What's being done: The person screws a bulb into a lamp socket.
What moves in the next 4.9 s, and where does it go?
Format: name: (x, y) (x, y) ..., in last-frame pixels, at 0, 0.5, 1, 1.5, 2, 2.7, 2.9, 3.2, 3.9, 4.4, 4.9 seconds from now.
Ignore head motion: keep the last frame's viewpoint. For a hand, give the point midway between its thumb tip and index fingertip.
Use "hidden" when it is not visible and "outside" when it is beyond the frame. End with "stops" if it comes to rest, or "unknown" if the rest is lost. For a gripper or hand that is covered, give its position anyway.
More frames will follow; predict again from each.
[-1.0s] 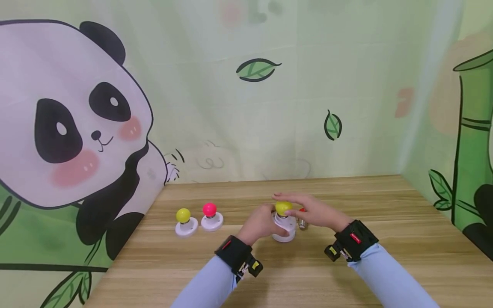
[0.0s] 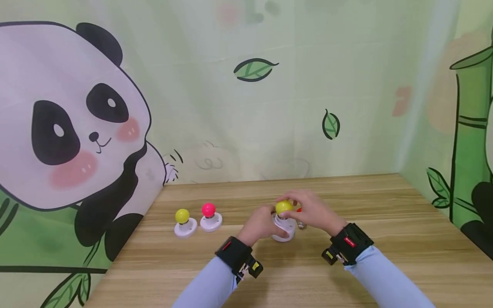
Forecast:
yellow light bulb: (283, 209) (284, 207) (284, 209) (284, 209) (284, 207) (279, 207) (278, 207) (280, 208) (242, 195) (241, 204) (241, 204)
white lamp socket: (286, 224) (284, 223) (286, 224) (286, 224) (285, 224) (282, 222) (280, 222) (281, 222) (247, 204) (245, 214) (242, 214)
left hand: (279, 219) (279, 217) (280, 220) (281, 221) (280, 221) (276, 216) (275, 216) (275, 217) (244, 203) (242, 212) (243, 209)
right hand: (274, 205) (273, 204) (275, 204) (274, 205) (272, 203) (283, 190) (298, 199) (309, 224) (307, 224) stops

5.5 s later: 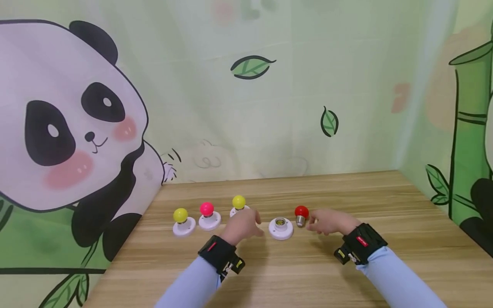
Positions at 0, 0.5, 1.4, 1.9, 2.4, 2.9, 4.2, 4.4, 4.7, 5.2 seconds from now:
white lamp socket: (280, 228) (280, 228) (280, 219) (277, 216) (276, 223) (274, 224) (280, 224) stops
red light bulb: (301, 216) (301, 216) (301, 216) (301, 216) (301, 216) (301, 216) (280, 193) (280, 206) stops
left hand: (257, 224) (264, 220) (275, 221) (273, 215) (272, 219) (272, 222) (278, 222) stops

